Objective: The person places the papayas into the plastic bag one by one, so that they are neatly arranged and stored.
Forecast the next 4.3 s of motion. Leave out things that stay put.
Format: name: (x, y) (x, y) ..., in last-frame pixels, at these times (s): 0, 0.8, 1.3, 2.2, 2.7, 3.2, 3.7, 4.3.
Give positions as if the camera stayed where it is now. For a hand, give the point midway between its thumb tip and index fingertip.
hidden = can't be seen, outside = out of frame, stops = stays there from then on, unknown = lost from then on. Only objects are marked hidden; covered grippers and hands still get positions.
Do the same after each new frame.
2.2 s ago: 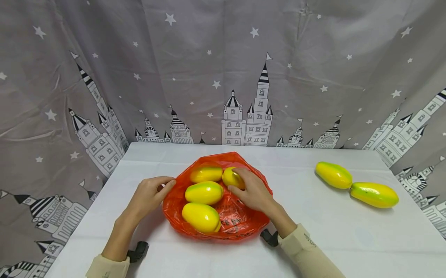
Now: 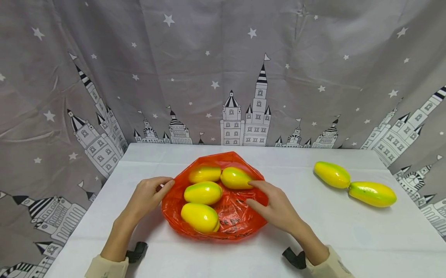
right hand: (238, 192) (248, 195) (260, 195) (287, 197) (298, 194) (308, 187) (316, 181) (319, 170)

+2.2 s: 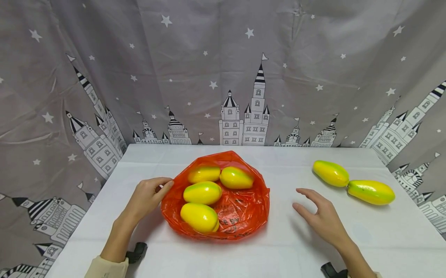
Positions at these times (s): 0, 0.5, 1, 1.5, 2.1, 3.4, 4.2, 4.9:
right hand: (286, 196) (296, 193) (307, 186) (315, 179) (318, 169) stops

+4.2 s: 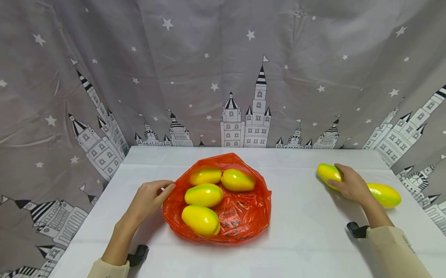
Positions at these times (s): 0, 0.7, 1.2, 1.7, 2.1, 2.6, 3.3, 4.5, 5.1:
yellow-green papaya: (332, 177) (332, 177) (329, 180) (323, 180) (320, 183) (317, 186) (310, 191) (291, 205) (271, 203)
right hand: (323, 172) (322, 173) (319, 175) (313, 176) (310, 179) (307, 181) (300, 188) (279, 201) (259, 199)

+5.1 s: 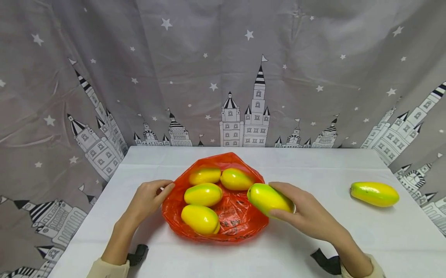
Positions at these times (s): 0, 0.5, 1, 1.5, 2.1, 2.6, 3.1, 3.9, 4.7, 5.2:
yellow-green papaya: (270, 202) (260, 201) (251, 203) (243, 197) (240, 194) stops
right hand: (259, 198) (248, 198) (239, 199) (232, 194) (229, 191) (230, 192) (231, 191) (229, 191) stops

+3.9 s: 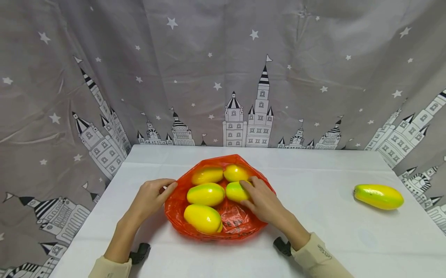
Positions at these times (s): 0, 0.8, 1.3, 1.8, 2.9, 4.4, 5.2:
right hand: (232, 191) (231, 191) (230, 191) (235, 192) (254, 203) (303, 209) (325, 200)

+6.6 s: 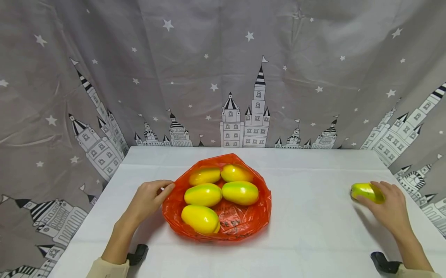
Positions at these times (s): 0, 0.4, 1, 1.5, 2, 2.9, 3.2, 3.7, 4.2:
yellow-green papaya: (373, 195) (372, 195) (367, 197) (369, 197) (369, 198) (370, 199) (367, 200) (358, 202) (345, 206)
right hand: (357, 189) (358, 191) (356, 195) (358, 194) (360, 193) (361, 193) (357, 194) (348, 197) (336, 201)

